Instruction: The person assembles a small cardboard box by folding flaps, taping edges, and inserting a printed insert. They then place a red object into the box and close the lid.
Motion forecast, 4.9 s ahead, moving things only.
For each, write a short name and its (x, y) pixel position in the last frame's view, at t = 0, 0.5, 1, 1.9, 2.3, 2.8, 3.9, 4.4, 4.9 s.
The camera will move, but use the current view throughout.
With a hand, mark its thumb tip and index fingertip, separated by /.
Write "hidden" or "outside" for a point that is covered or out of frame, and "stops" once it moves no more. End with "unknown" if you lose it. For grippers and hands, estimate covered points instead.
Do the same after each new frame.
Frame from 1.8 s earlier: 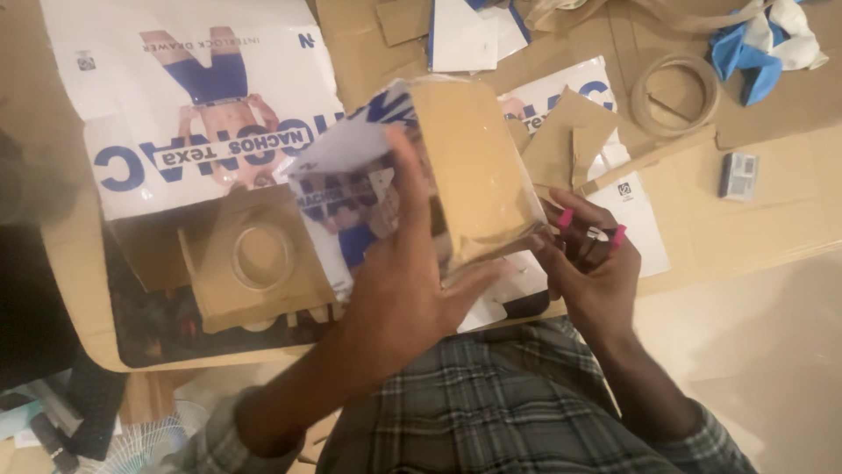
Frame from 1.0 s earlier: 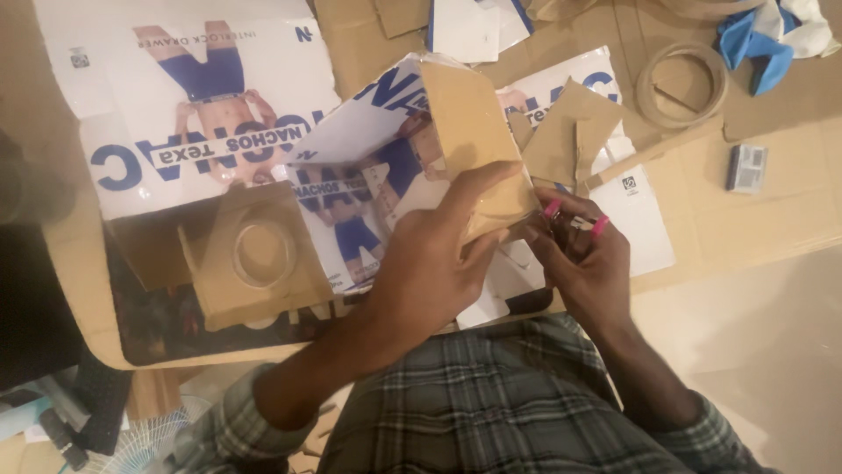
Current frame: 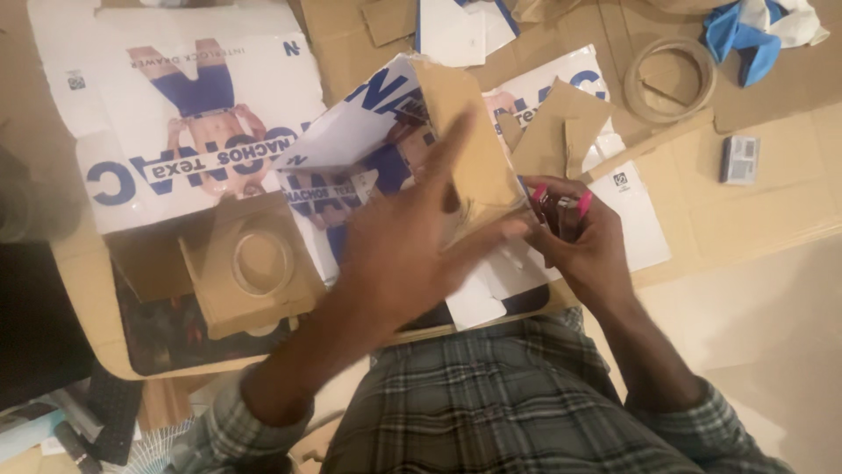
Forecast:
small open cardboard box with printed lining: (401, 169) (438, 172) (433, 173) (440, 178) (438, 174) (435, 174) (446, 180) stops
pink and metal stapler: (560, 205) (557, 190) (619, 93) (499, 91) (525, 83) (534, 99) (527, 95) (527, 102) (544, 98)
left hand: (499, 237)/(450, 135) (394, 130)/(407, 74) (419, 116)/(420, 57) (434, 98)/(437, 92) (438, 102)/(437, 80) (453, 85)/(457, 82) (461, 81)/(468, 74) (471, 87)/(471, 90) (478, 88)/(473, 95)
right hand: (525, 227)/(532, 184) (529, 209)/(541, 179) (555, 105)/(580, 96) (493, 124)/(506, 87) (484, 111)/(506, 90) (498, 130)/(499, 112) (496, 119)/(501, 91) (492, 131)/(500, 96) (515, 119)/(517, 121)

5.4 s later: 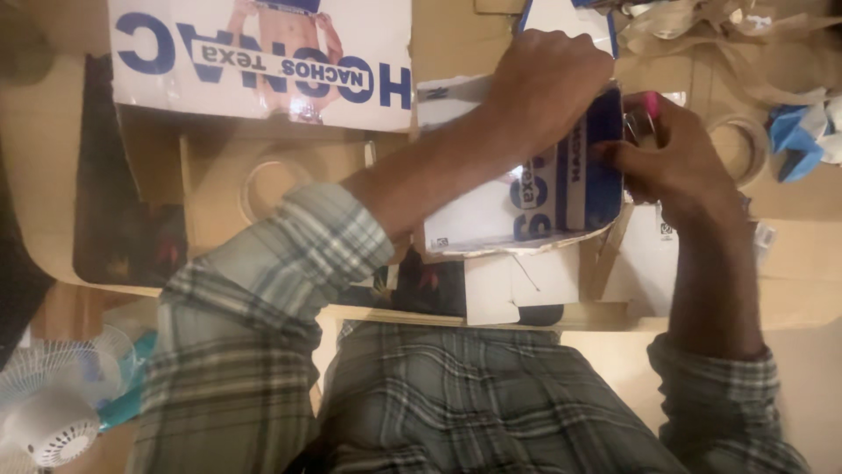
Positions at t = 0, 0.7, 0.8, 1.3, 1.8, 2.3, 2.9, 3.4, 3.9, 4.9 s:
small open cardboard box with printed lining: (520, 166) (514, 167) (511, 166) (500, 176) (498, 179) (523, 177) (543, 186) (557, 173) (561, 152) (692, 57)
pink and metal stapler: (643, 121) (680, 101) (716, 92) (688, 93) (714, 110) (716, 106) (776, 122) stops
left hand: (595, 79)/(593, 81) (562, 95)/(591, 67) (557, 100)/(584, 68) (574, 109)/(584, 100) (564, 122)/(572, 114) (304, 120)/(299, 97) (399, 219)/(419, 146) (411, 162)/(445, 136) (423, 146)/(449, 125) (503, 205)/(480, 164)
right hand: (599, 152)/(603, 118) (633, 112)/(643, 83) (659, 99)/(664, 80) (649, 105)/(640, 85) (633, 141)/(637, 101) (658, 118)/(691, 114) (709, 176)/(645, 105) (688, 167)/(664, 89) (702, 147)/(647, 100) outside/(771, 6)

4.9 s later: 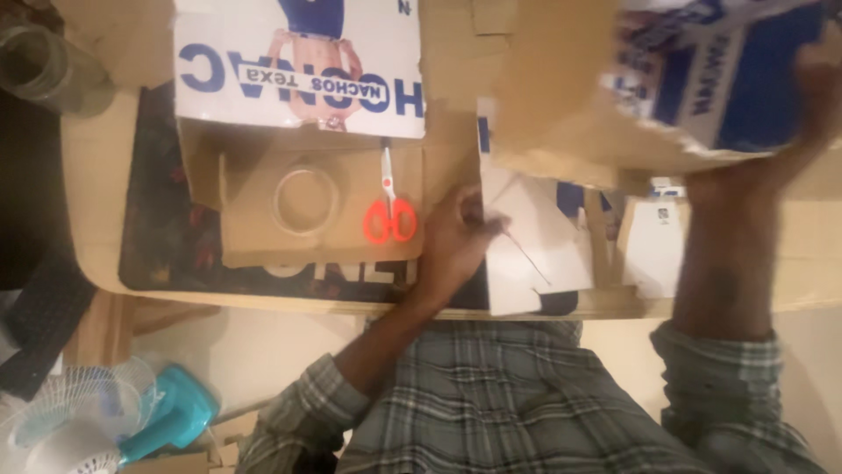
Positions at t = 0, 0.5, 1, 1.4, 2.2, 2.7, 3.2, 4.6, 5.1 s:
small open cardboard box with printed lining: (658, 86) (617, 67) (580, 86) (582, 94) (636, 107) (588, 156) (495, 156) (468, 142) (459, 132)
flat printed cardboard sheet: (546, 211) (538, 189) (536, 226) (525, 229) (525, 229) (525, 229) (525, 229) (609, 147) (615, 145)
left hand: (504, 221)/(481, 185) (460, 169)/(451, 153) (502, 210)/(499, 195) (414, 226)/(421, 225) (458, 202)/(454, 171) (518, 247)/(521, 221) (345, 232)/(357, 224) (398, 145)/(393, 67) (386, 147)/(380, 63)
right hand: (773, 61)/(717, 45) (744, 23)/(722, 25) (717, 58)/(687, 1) (706, 81)/(662, 43) (768, 68)/(724, 6) (656, 121)/(663, 64) (507, 6)/outside (567, 225)/(576, 170) (555, 240)/(562, 178)

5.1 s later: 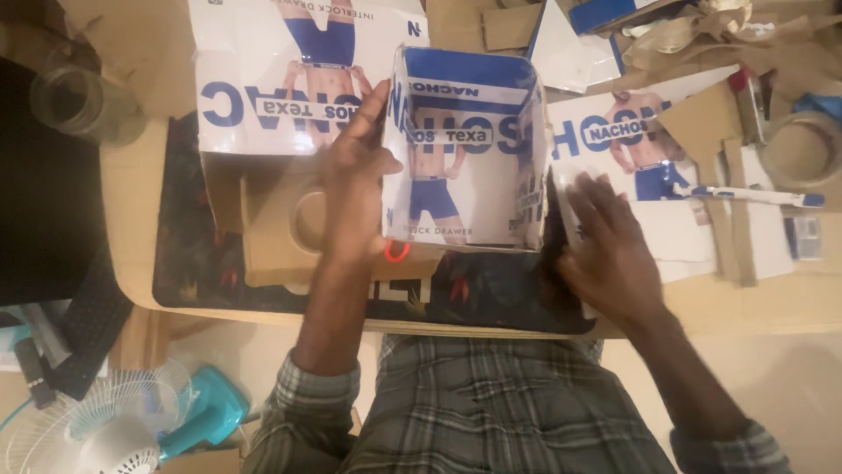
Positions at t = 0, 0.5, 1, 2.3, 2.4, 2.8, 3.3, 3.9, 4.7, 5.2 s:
small open cardboard box with printed lining: (464, 150) (499, 159) (504, 160) (521, 156) (521, 156) (521, 156) (521, 156) (521, 156) (521, 156) (496, 157)
red and black toy car: hidden hidden hidden hidden hidden hidden hidden outside outside (565, 76)
flat printed cardboard sheet: (625, 158) (642, 154) (655, 159) stops
left hand: (393, 165)/(387, 85) (433, 167)/(423, 91) (429, 142)/(424, 103) (392, 164)/(387, 141) (392, 164)/(395, 140) (391, 161)/(400, 148) (390, 162)/(400, 151) (386, 160)/(393, 151) (398, 165)/(406, 151) (427, 178)/(415, 132)
right hand: (565, 254)/(571, 192) (577, 241)/(588, 191) (602, 205)/(588, 155) (674, 188)/(663, 147) (687, 175)/(677, 138) (745, 71)/(763, 29) outside outside (789, 40)/outside (579, 103)/outside

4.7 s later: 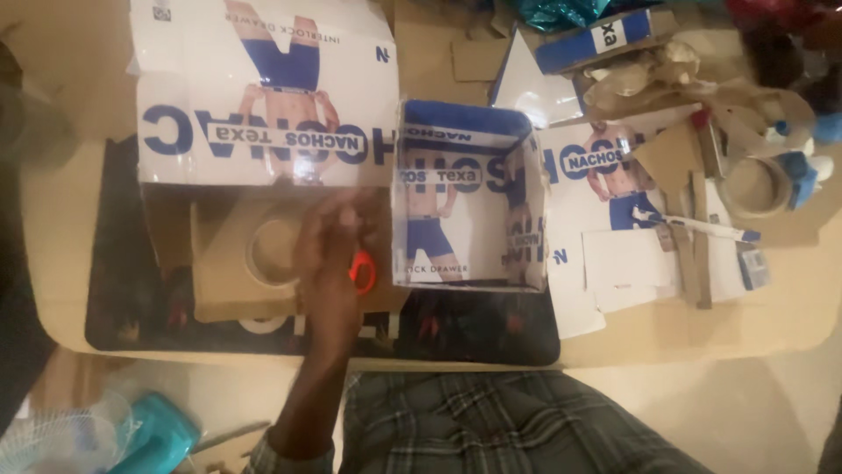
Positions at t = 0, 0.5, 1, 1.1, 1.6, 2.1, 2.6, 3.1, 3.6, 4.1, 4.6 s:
small open cardboard box with printed lining: (470, 198) (448, 210) (438, 211) (442, 209) (446, 214) (449, 213) (447, 212) (452, 214) (459, 223) stops
red and black toy car: (783, 46) (499, 160) (428, 211) (418, 214) (416, 217) (420, 220) (419, 222) (429, 246) stops
left hand: (345, 218)/(355, 198) (377, 230)/(363, 180) (388, 235)/(378, 193) (388, 235)/(378, 193) (393, 238)/(379, 195) (393, 239)/(382, 195) (389, 239)/(382, 197) (384, 241)/(368, 189) (352, 236)/(377, 184) (360, 259)/(380, 212) (356, 225)/(368, 170)
right hand: (715, 87)/(743, 33) (526, 169)/(578, 24) (431, 236)/(467, 134) (421, 236)/(451, 139) (423, 252)/(455, 159) (422, 246)/(451, 156) (409, 232)/(427, 154) (487, 196)/(497, 153) (521, 268)/(537, 199) (529, 247)/(530, 187) (549, 236)/(531, 183)

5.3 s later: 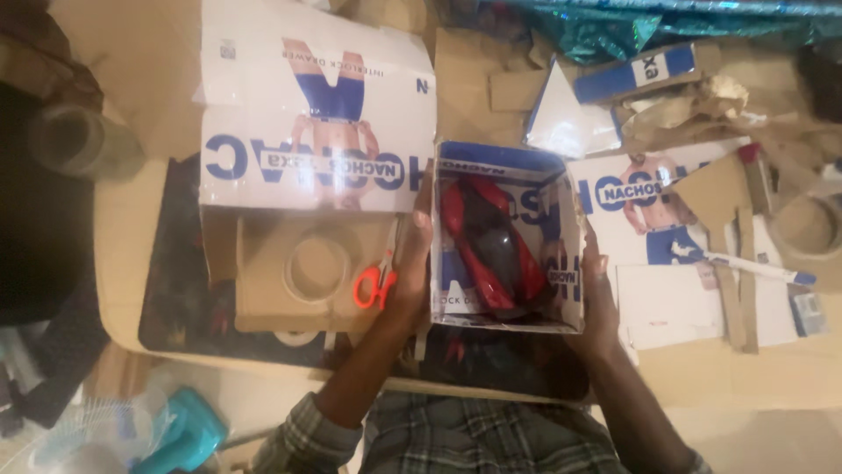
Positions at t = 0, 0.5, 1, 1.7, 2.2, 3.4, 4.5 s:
small open cardboard box with printed lining: (507, 237) (511, 265) (514, 274) (504, 260) (505, 268) stops
red and black toy car: (493, 245) (493, 245) (493, 245) (483, 257) (488, 257) (494, 275) (494, 275)
left hand: (415, 223)/(443, 205) (437, 247)/(463, 237) (441, 248)/(438, 200) (447, 339)/(404, 247) (477, 374)/(409, 252) (437, 331)/(417, 243) (411, 317)/(405, 262)
right hand: (584, 257)/(584, 225) (581, 273)/(582, 222) (585, 260)/(585, 217) (512, 303)/(478, 267) (515, 304)/(489, 269) (586, 119)/(570, 93) (514, 77)/(498, 58)

